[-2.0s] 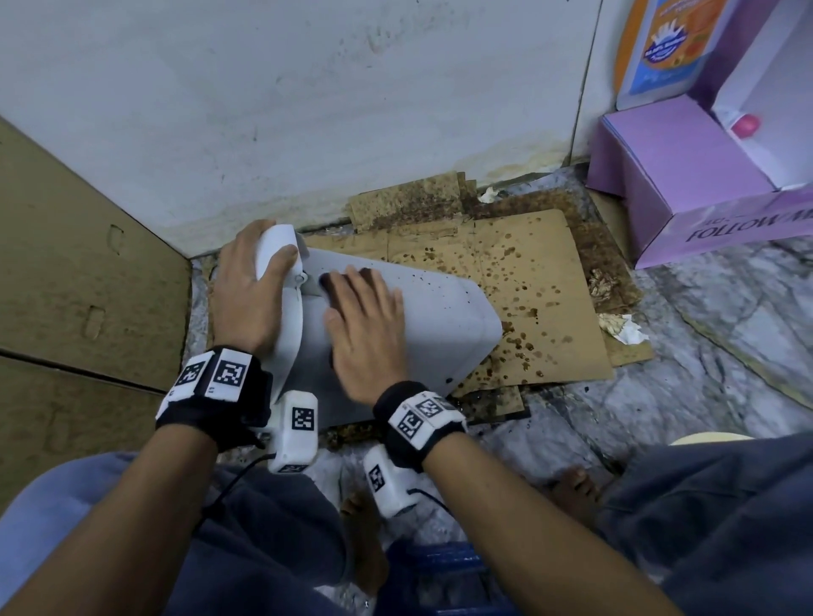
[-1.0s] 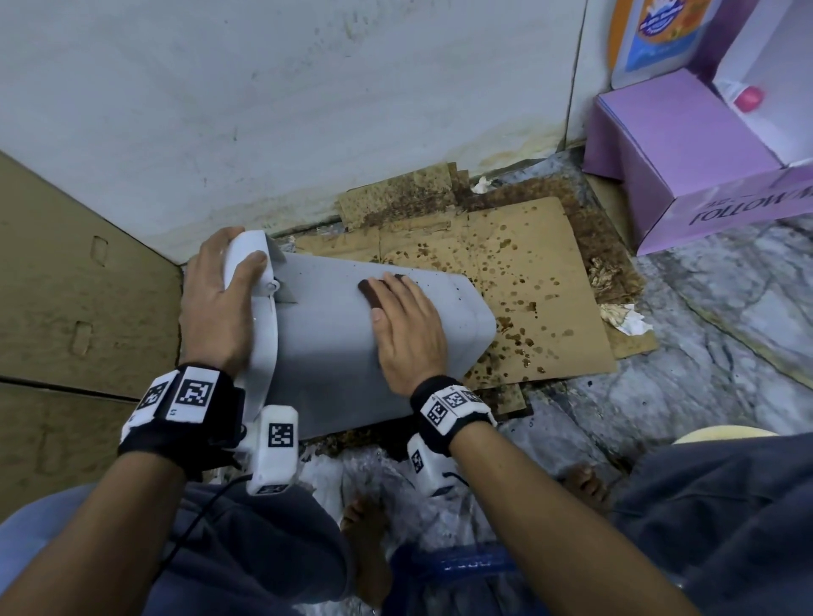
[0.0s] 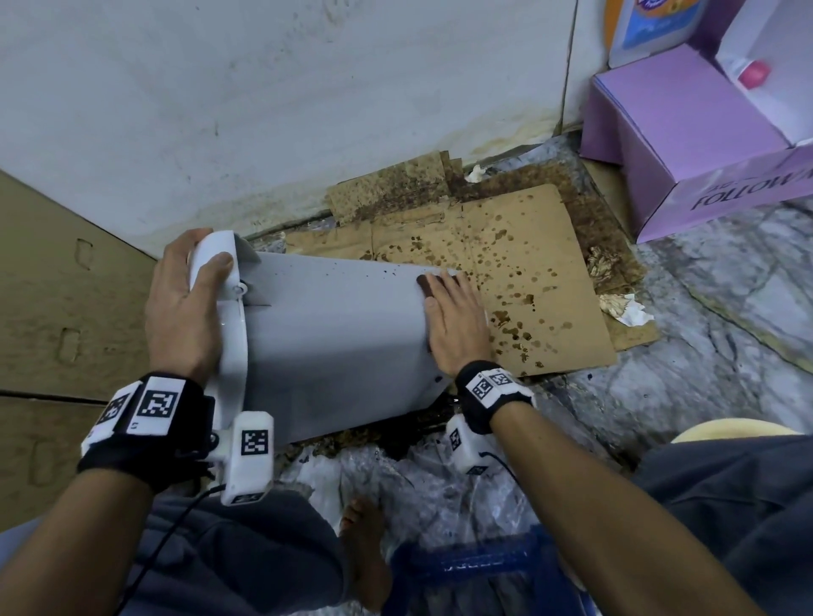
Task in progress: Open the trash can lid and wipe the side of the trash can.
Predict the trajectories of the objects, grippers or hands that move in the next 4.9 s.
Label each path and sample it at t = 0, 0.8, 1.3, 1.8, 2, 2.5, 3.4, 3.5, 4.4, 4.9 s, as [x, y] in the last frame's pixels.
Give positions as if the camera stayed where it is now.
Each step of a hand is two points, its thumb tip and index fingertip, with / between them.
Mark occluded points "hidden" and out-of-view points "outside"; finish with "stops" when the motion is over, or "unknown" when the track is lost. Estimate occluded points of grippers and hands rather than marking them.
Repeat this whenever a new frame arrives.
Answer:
grey trash can with white lid: [333, 340] [329, 336] [336, 340] [339, 348] [337, 355] [337, 358] [336, 356] [339, 356] [337, 353] [333, 350]
dark brown wiping cloth: [438, 305] [411, 301] [450, 311] [300, 336] [291, 348] [296, 342] [348, 298] [371, 296] [369, 299] [426, 296]
left hand: [218, 259]/[215, 235] [215, 252]/[218, 233] [219, 256]/[214, 233] [221, 274]/[216, 246] [224, 287]/[215, 254] [225, 293]/[213, 257] [224, 291]/[215, 258] [229, 288]/[221, 255] [231, 290]/[223, 256] [219, 288]/[212, 257]
right hand: [430, 297]/[429, 273] [406, 291]/[402, 272] [453, 298]/[453, 279] [308, 334]/[291, 290] [294, 330]/[269, 297] [293, 337]/[275, 293] [338, 288]/[332, 259] [366, 287]/[360, 260] [358, 290]/[352, 273] [417, 293]/[417, 289]

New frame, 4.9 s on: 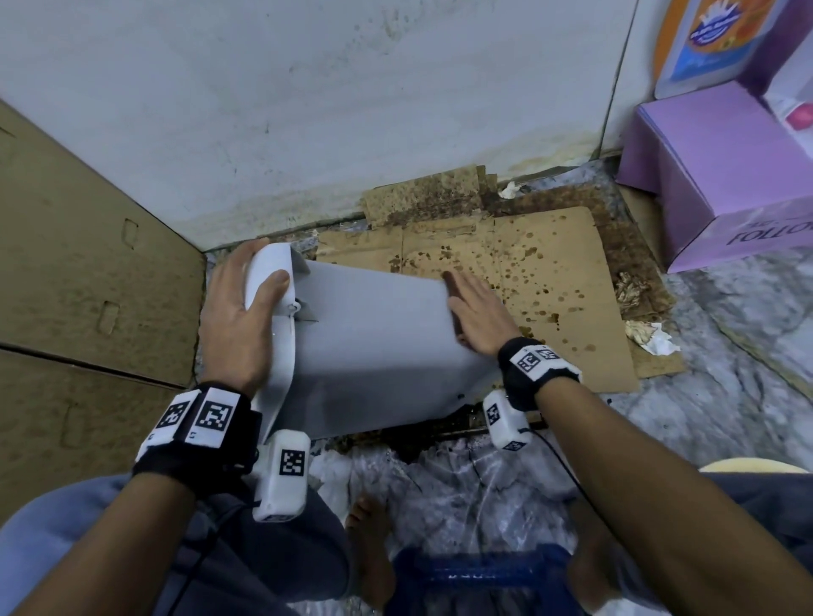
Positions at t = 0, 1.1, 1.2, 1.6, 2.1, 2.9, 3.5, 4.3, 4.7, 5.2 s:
grey trash can with white lid: [371, 347] [377, 347] [374, 350] [373, 348] [356, 353] [358, 329] [381, 307] [379, 328] stops
dark brown wiping cloth: [457, 305] [437, 307] [394, 309] [474, 313] [482, 334] [496, 339] [510, 283] [326, 299] [319, 308] [314, 316]
left hand: [275, 277]/[267, 247] [280, 272]/[271, 242] [276, 274]/[270, 244] [279, 276]/[268, 246] [271, 272]/[266, 250] [258, 247]/[253, 230] [299, 278]/[295, 242] [263, 266]/[256, 244] [255, 276]/[252, 251] [260, 286]/[252, 260]
right hand: [450, 301]/[448, 297] [428, 298]/[430, 273] [387, 299]/[389, 267] [469, 304]/[473, 287] [482, 321]/[488, 298] [510, 313]/[506, 297] [523, 263]/[520, 244] [324, 303]/[307, 262] [308, 290]/[301, 257] [313, 302]/[304, 263]

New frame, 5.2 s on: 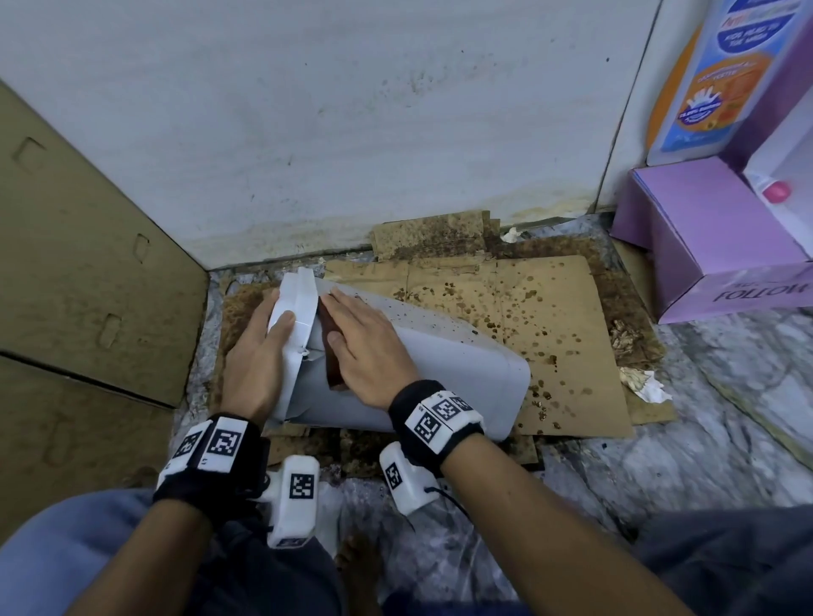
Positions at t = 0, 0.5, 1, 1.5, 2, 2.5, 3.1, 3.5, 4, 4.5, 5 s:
grey trash can with white lid: [391, 361] [399, 359] [405, 358] [392, 359] [390, 360] [385, 362] [379, 364] [388, 361] [384, 365] [393, 369] [399, 378]
dark brown wiping cloth: [333, 344] [352, 337] [394, 350] [464, 381] [399, 363] [474, 383] [480, 383] [432, 375] [490, 392] [372, 368] [376, 388]
left hand: [284, 311]/[277, 286] [320, 287]/[311, 280] [328, 293]/[310, 275] [309, 294]/[299, 280] [303, 300]/[303, 284] [301, 300]/[294, 284] [298, 304]/[289, 289] [305, 303]/[299, 285] [307, 312]/[303, 295] [332, 305]/[314, 293] [347, 355]/[314, 311]
right hand: [334, 330]/[328, 293] [355, 307]/[347, 293] [396, 339]/[394, 317] [470, 367]/[466, 347] [399, 357]/[400, 326] [477, 372]/[475, 354] [487, 367]/[475, 352] [435, 364]/[430, 342] [498, 378]/[487, 364] [375, 352]/[364, 329] [372, 390]/[365, 349]

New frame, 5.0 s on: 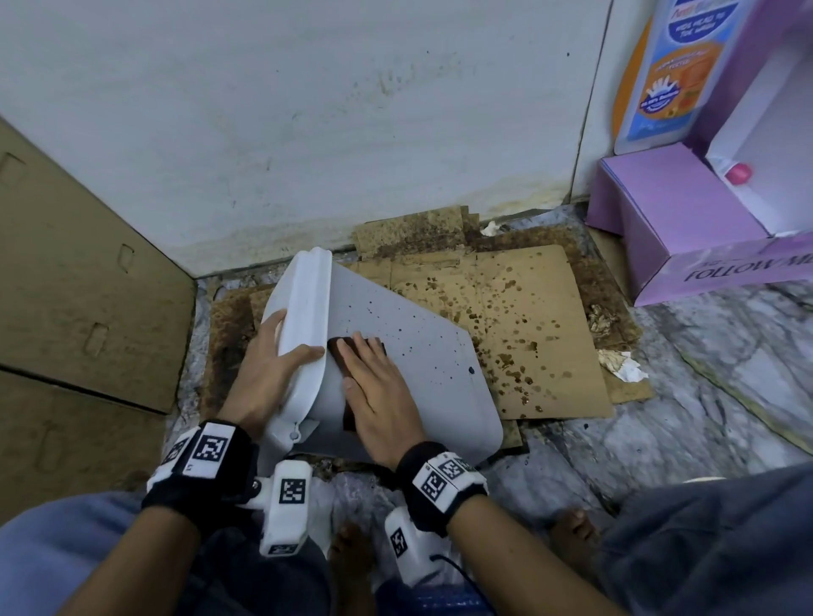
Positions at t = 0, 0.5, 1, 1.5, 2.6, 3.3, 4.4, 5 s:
dark brown wiping cloth: [352, 375] [356, 375] [407, 365] [365, 349] [468, 398] [460, 390] [354, 342] [400, 347]
left hand: [321, 343]/[291, 305] [324, 339]/[292, 302] [315, 331]/[286, 296] [325, 312]/[297, 283] [312, 314]/[297, 283] [317, 313]/[302, 283] [330, 330]/[293, 288] [324, 340]/[292, 295]
right hand: [348, 376]/[341, 338] [348, 384]/[344, 340] [402, 365]/[404, 335] [361, 345]/[366, 312] [464, 402]/[466, 384] [455, 393]/[456, 376] [342, 344]/[346, 307] [391, 351]/[398, 320]

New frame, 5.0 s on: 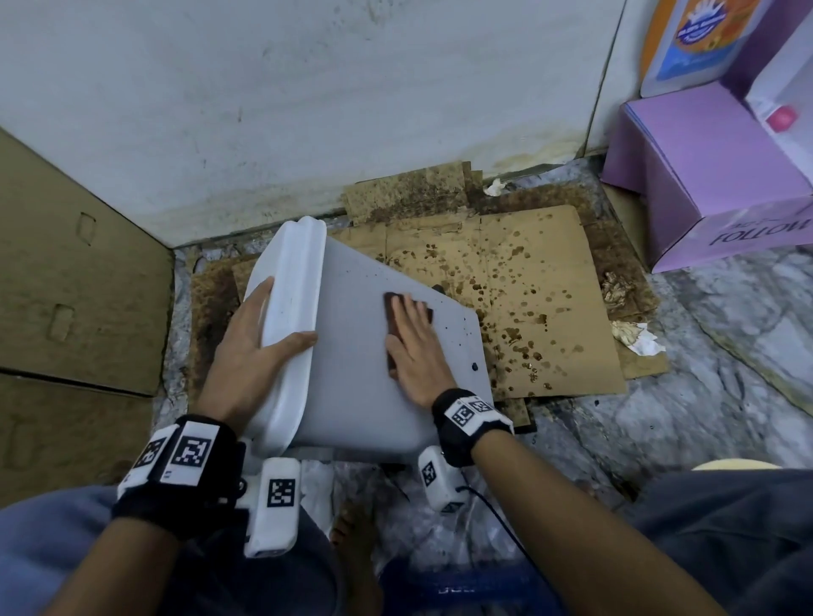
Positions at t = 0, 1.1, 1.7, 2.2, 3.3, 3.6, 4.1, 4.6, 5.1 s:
dark brown wiping cloth: [400, 329] [395, 335] [455, 345] [332, 314] [381, 297] [414, 307] [417, 308] [381, 307] [457, 323]
left hand: [312, 331]/[271, 275] [305, 340]/[266, 283] [299, 347]/[263, 287] [295, 349]/[258, 292] [292, 357]/[254, 300] [295, 358]/[257, 302] [293, 359]/[256, 302] [297, 358]/[260, 298] [290, 358]/[257, 302]
right hand: [390, 334]/[396, 298] [380, 343]/[387, 303] [442, 353]/[446, 351] [318, 322]/[316, 279] [375, 299]/[374, 270] [405, 307]/[409, 278] [409, 311]/[412, 278] [369, 313]/[375, 273] [449, 320]/[456, 296]

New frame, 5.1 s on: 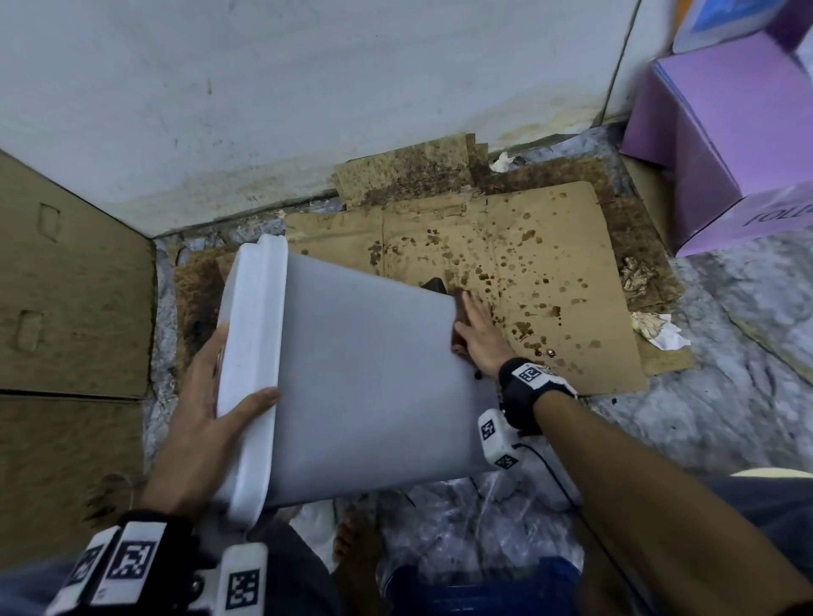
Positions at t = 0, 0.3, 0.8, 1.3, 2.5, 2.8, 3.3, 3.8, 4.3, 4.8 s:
grey trash can with white lid: [346, 378] [346, 377] [344, 377] [343, 371] [293, 401] [296, 402] [309, 398] [300, 405] [308, 409] [339, 400]
dark brown wiping cloth: [464, 323] [441, 314] [442, 315] [459, 327] [297, 385] [302, 354] [305, 351] [300, 418] [320, 309] [366, 370]
left hand: [273, 391]/[233, 320] [270, 390]/[228, 317] [271, 390]/[230, 318] [275, 385]/[233, 312] [239, 362]/[227, 320] [238, 367]/[232, 314] [246, 369]/[236, 315] [231, 388]/[237, 322] [258, 372]/[250, 320] [278, 341]/[229, 335]
right hand: [455, 321]/[462, 292] [426, 315]/[435, 281] [435, 315]/[440, 284] [459, 328]/[462, 300] [267, 363]/[264, 357] [266, 325]/[265, 314] [268, 312]/[265, 309] [266, 382]/[263, 371] [296, 266]/[294, 262] [356, 342]/[357, 320]

